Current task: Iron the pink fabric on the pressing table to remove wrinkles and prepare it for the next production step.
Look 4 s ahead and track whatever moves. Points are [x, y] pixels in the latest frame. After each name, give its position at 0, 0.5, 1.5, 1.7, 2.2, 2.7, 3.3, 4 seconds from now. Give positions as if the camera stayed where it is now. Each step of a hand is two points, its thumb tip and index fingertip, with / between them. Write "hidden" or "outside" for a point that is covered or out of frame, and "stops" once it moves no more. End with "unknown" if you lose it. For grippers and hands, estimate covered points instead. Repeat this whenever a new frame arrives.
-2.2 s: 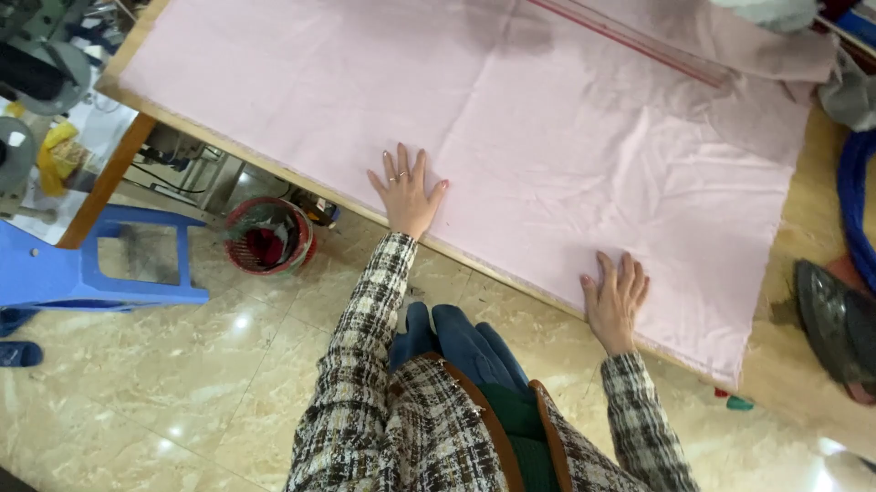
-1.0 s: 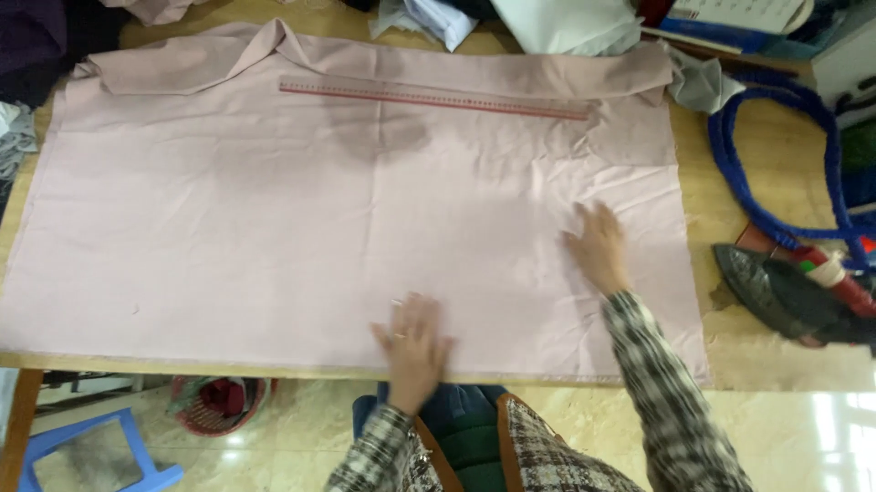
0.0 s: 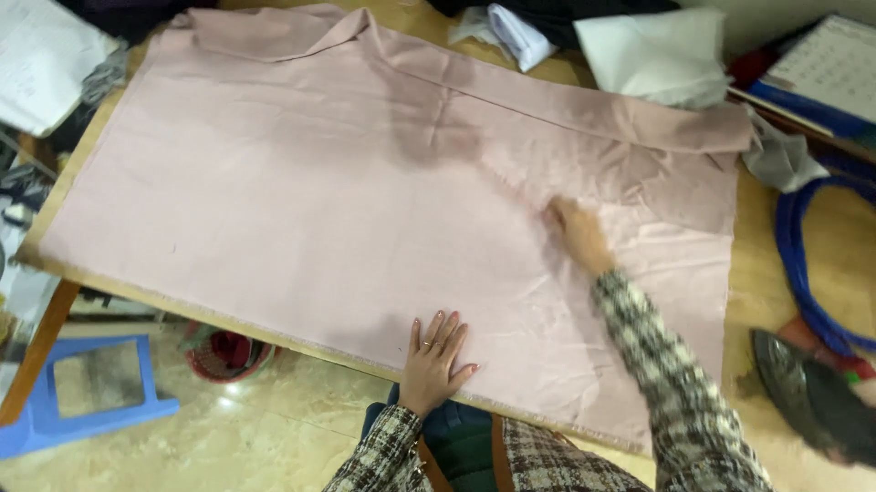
long transparent red ruler: [495, 175] [554, 301] [694, 355] [661, 300] [378, 214] [386, 193] [356, 72] [297, 136]
left hand: [478, 365]/[468, 324] [479, 371]/[470, 326] [465, 380]/[464, 340] [443, 371]/[434, 328] [363, 358]/[334, 325] [345, 356]/[321, 326] stops
right hand: [546, 213]/[550, 213] [589, 434]/[586, 433] [682, 448]/[682, 448] [647, 424]/[649, 418] [465, 284]/[462, 280] [474, 212]/[467, 203] [427, 91]/[426, 91] [357, 145]/[343, 144]

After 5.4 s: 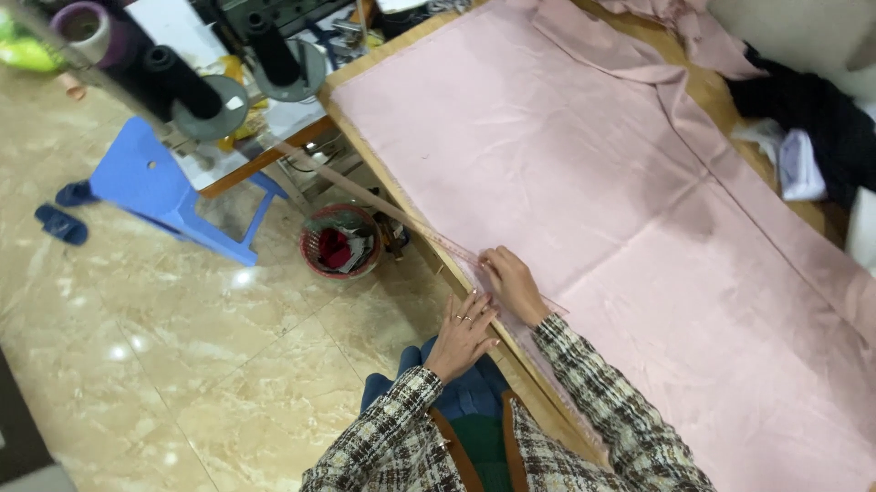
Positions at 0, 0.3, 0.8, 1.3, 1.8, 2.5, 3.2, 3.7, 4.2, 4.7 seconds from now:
long transparent red ruler: [424, 230] [502, 256] [824, 447] outside outside [741, 331] [790, 305] [796, 234] outside outside
left hand: [501, 341]/[498, 309] [531, 370]/[538, 336] outside/[656, 468] outside outside outside outside/[703, 491] outside/[702, 490] outside/[699, 487] outside/[734, 443]
right hand: [481, 267]/[478, 263] [553, 330]/[553, 325] outside outside outside [786, 393]/[785, 391] [811, 353]/[811, 340] [828, 300]/[821, 296] outside outside

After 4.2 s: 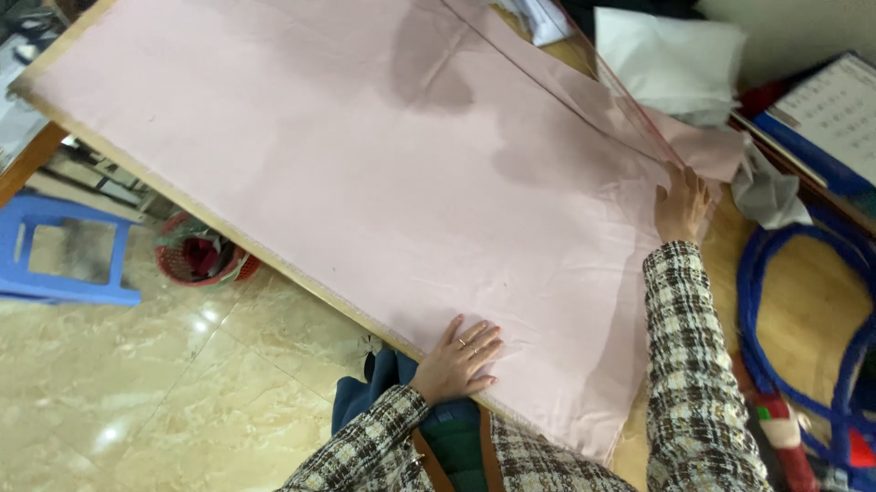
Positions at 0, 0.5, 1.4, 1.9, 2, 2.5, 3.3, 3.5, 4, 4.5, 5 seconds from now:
long transparent red ruler: [627, 98] [655, 138] stops
black steam iron with red handle and blue hose: [769, 444] [769, 444] [753, 447] [754, 446] [752, 448] [703, 406] [602, 257] [601, 251] [597, 240] [590, 235] [598, 226]
left hand: [498, 381]/[504, 341] [516, 339]/[512, 289] [514, 307]/[505, 259] [529, 383]/[535, 330] [519, 424]/[536, 377] [503, 425]/[534, 396] [502, 432]/[524, 405] [490, 413]/[511, 389] [431, 350]/[441, 312] [433, 346]/[441, 318] [450, 357]/[464, 328]
right hand: [661, 190]/[664, 163] [755, 399]/[800, 381] [737, 412]/[783, 403] [737, 417]/[775, 415] [739, 421]/[769, 422] [667, 358]/[712, 357] [590, 216]/[624, 215] [595, 209]/[629, 211] [600, 201]/[632, 210] [599, 205]/[635, 211] [604, 202]/[640, 208]

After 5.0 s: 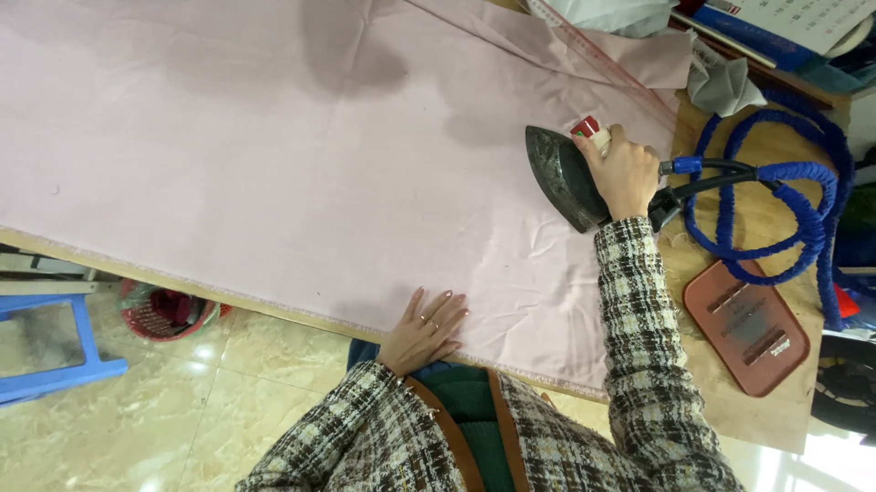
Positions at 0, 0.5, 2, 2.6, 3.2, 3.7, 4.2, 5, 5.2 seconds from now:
left hand: [466, 340]/[472, 309] [463, 331]/[462, 301] [482, 306]/[483, 268] stops
right hand: [574, 140]/[611, 136] [574, 148]/[610, 140] [565, 122]/[607, 120] stops

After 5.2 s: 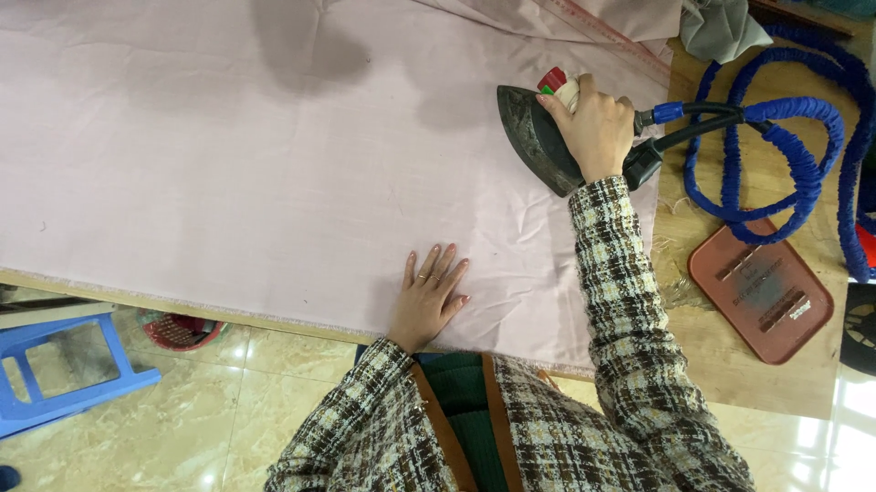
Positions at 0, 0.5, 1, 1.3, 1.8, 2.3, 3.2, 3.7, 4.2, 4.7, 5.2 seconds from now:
left hand: [469, 298]/[467, 259] [469, 297]/[468, 260] [496, 250]/[493, 254] [476, 259]/[474, 259] [360, 292]/[321, 267] [285, 301]/[278, 299] [247, 310]/[246, 312] [296, 307]/[297, 305] [302, 294]/[274, 288] [440, 284]/[422, 244] [437, 281]/[423, 245]

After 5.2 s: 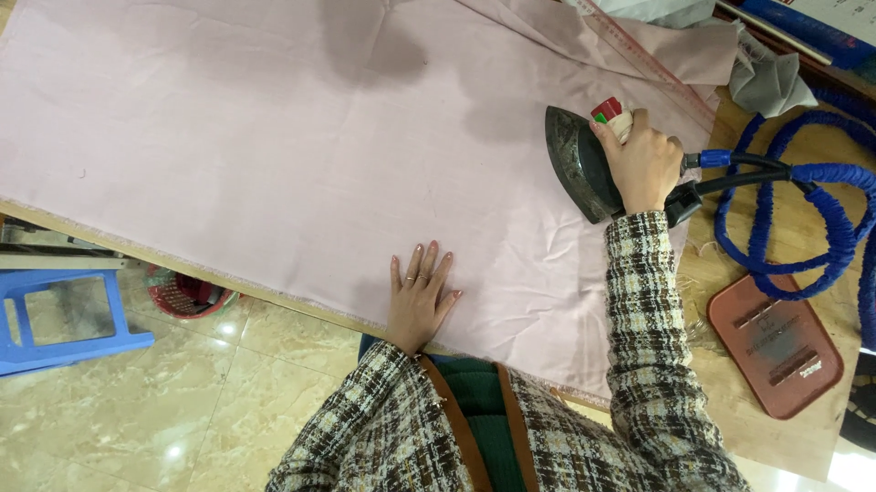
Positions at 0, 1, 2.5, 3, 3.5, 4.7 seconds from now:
black steam iron with red handle and blue hose: [598, 163] [600, 162] [596, 231] [611, 215] [611, 210] [630, 196]
left hand: [460, 292]/[451, 254] [460, 291]/[451, 255] [406, 99]/[400, 95] [431, 65]/[425, 63] [405, 265]/[417, 250] [449, 353]/[467, 325]
right hand: [592, 125]/[635, 122] [592, 124]/[635, 122] [604, 197]/[643, 211] [622, 181]/[659, 196] [621, 173]/[663, 187] [637, 151]/[672, 169]

